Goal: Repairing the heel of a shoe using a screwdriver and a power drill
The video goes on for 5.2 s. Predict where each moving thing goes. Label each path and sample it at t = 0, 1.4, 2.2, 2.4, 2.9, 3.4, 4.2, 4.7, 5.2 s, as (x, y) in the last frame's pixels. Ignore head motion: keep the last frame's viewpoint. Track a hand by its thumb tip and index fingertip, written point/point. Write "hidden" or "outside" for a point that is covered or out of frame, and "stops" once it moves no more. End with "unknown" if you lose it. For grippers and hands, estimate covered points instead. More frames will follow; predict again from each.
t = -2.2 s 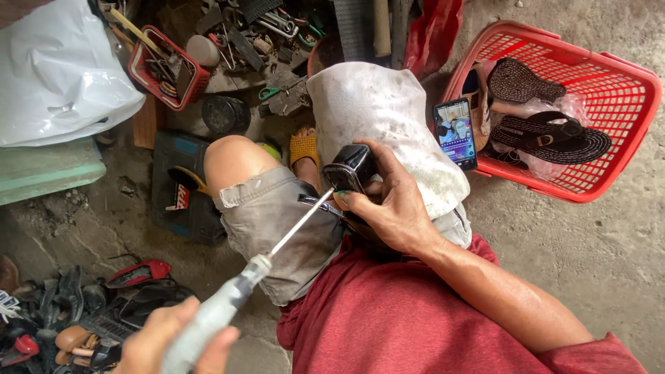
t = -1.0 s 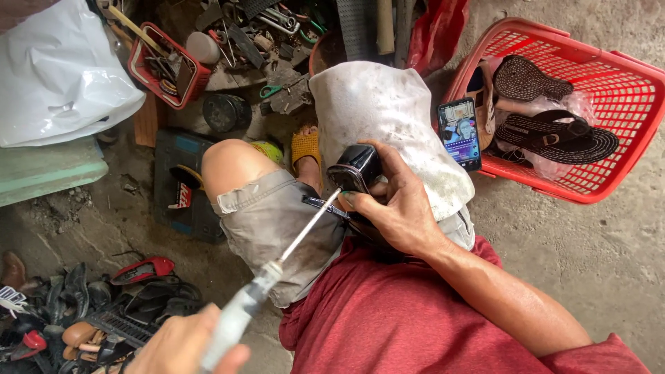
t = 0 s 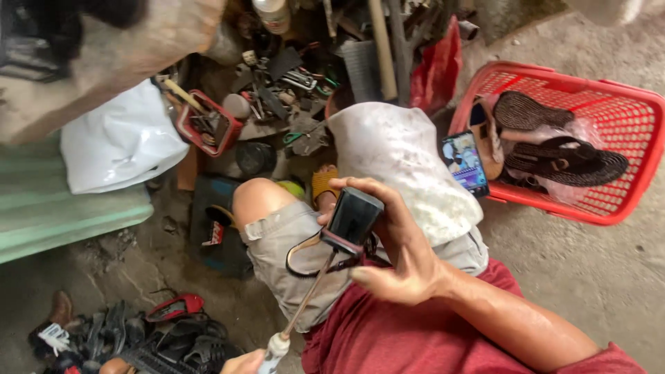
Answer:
black block-heel sandal: (343, 234) (315, 209) (316, 206) (317, 208) (313, 203) (337, 232) (395, 219) (374, 229) (365, 226)
gray-handled screwdriver: (283, 337) (316, 302) (310, 293) (311, 290) (315, 275) (277, 298) (353, 267) (331, 238) (332, 241)
left hand: (260, 365)/(266, 353) (307, 315)/(320, 288) (306, 306)/(308, 287) (311, 305)/(305, 280) (326, 297)/(308, 270) (318, 297)/(299, 273) (379, 267)/(365, 246) (352, 256)/(346, 237) (353, 254)/(343, 224)
right hand: (356, 266)/(348, 186) (297, 202)/(306, 177) (296, 203)/(304, 175) (297, 202)/(305, 175) (294, 203)/(301, 177) (354, 216)/(332, 190) (444, 188)/(385, 169) (495, 166)/(501, 140) (472, 165)/(465, 122)

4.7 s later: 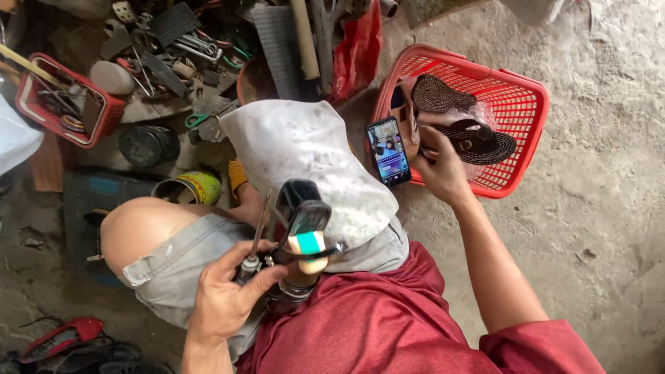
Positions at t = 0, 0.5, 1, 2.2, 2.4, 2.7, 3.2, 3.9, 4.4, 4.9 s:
black block-heel sandal: (301, 237) (291, 235) (288, 235) (302, 228) (306, 228) (327, 243) (338, 271) (280, 241) (268, 228) (259, 228)
gray-handled screwdriver: (253, 255) (254, 258) (254, 257) (255, 263) (259, 267) (273, 283) (275, 307) (229, 290) (159, 341) (228, 356)
left hand: (279, 271)/(270, 250) (280, 271)/(265, 235) (277, 271)/(261, 236) (279, 267)/(270, 238) (282, 270)/(274, 243) (294, 287)/(285, 258) (292, 302)/(284, 281) (248, 287)/(234, 263) (194, 354)/(166, 307) outside/(209, 365)
right hand: (416, 156)/(420, 129) (394, 152)/(387, 108) (398, 119)/(393, 115) (380, 156)/(370, 143) (351, 193)/(336, 174) (368, 215)/(339, 180) (375, 301)/(333, 216) (269, 264)/(269, 203) (255, 255)/(258, 195) (243, 252)/(253, 188)

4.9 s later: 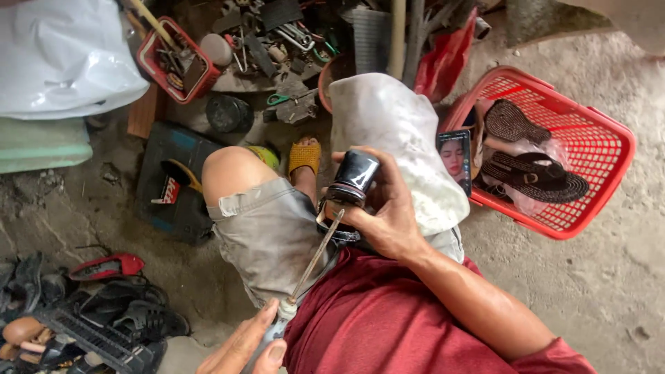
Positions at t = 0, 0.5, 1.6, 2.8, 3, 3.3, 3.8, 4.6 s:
black block-heel sandal: (348, 192) (335, 207) (303, 184) (310, 182) (314, 185) (315, 187) (315, 185) (315, 180)
gray-handled screwdriver: (290, 302) (286, 309) (309, 268) (308, 251) (310, 274) (314, 267) (315, 271) (304, 263)
left hand: (277, 337)/(273, 304) (270, 342)/(270, 310) (300, 287)/(308, 257) (312, 268)/(299, 244) (306, 290)/(318, 255) (311, 274)/(317, 245) (312, 276)/(322, 243) (294, 280)/(307, 247)
right hand: (329, 211)/(352, 156) (319, 220)/(341, 168) (298, 141)/(293, 148) (301, 131)/(295, 137) (306, 140)/(303, 148) (305, 137)/(301, 145) (306, 140)/(302, 148) (309, 134)/(304, 143)

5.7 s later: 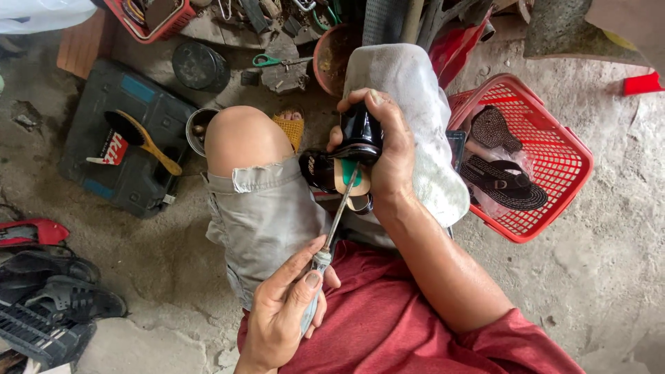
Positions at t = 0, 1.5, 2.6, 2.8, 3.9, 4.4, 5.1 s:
black block-heel sandal: (349, 156) (353, 143) (350, 156) (353, 156) (352, 143) (356, 154) (387, 177)
gray-handled screwdriver: (323, 257) (331, 221) (323, 251) (327, 257) (338, 200) (334, 254) (356, 270)
left hand: (316, 278)/(322, 238) (329, 258)/(324, 223) (316, 268)/(338, 231) (319, 265)/(339, 227) (323, 228)/(337, 182) (340, 236)/(364, 220) (362, 279)/(380, 247)
right hand: (370, 99)/(354, 101) (365, 89)/(350, 94) (365, 96)/(355, 102) (367, 97)/(355, 101) (366, 86)/(353, 88) (371, 99)/(357, 101) (427, 117)/(410, 118)

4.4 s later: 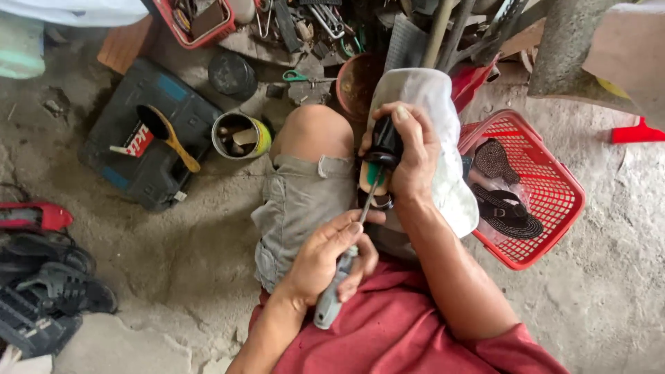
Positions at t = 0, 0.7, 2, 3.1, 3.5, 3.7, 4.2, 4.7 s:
black block-heel sandal: (380, 158) (408, 177) (432, 163) (426, 163) (427, 163) (427, 162) (419, 150) (420, 154)
gray-handled screwdriver: (351, 247) (374, 260) (374, 262) (373, 250) (376, 246) (376, 244) (369, 241) (371, 238)
left hand: (359, 231)/(380, 219) (380, 267)/(396, 242) (357, 299)/(356, 264) (356, 286)/(354, 253) (360, 283)/(358, 249) (356, 281)/(362, 246) (352, 262)/(369, 241) (356, 267)/(365, 232)
right hand: (399, 112)/(385, 113) (448, 128)/(433, 128) (483, 127)/(467, 124) (476, 124)/(458, 122) (476, 122)/(460, 118) (476, 119)/(459, 118) (455, 99)/(440, 100) (457, 101)/(440, 104)

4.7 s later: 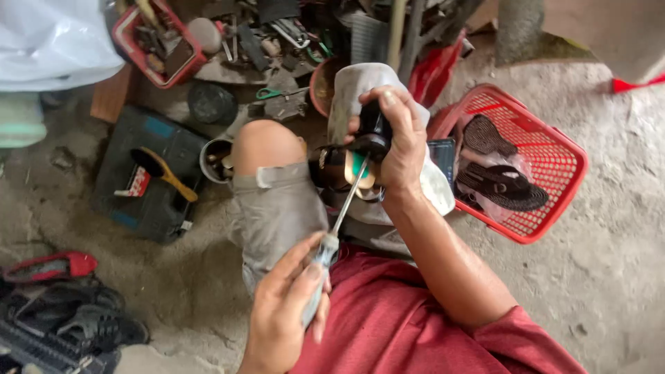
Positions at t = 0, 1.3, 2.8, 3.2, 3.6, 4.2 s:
black block-heel sandal: (362, 152) (345, 153) (347, 149) (345, 152) (352, 145) (345, 148)
gray-handled screwdriver: (330, 241) (330, 243) (335, 232) (335, 238) (341, 239) (335, 202)
left hand: (318, 271)/(324, 236) (324, 252)/(337, 221) (342, 244)/(339, 207) (343, 245)/(339, 205) (336, 240)/(347, 202) (344, 233)/(333, 198)
right hand: (383, 94)/(371, 100) (348, 96)/(345, 100) (356, 98)/(351, 99) (358, 98)/(353, 99) (361, 92)/(354, 97) (354, 93)/(350, 94)

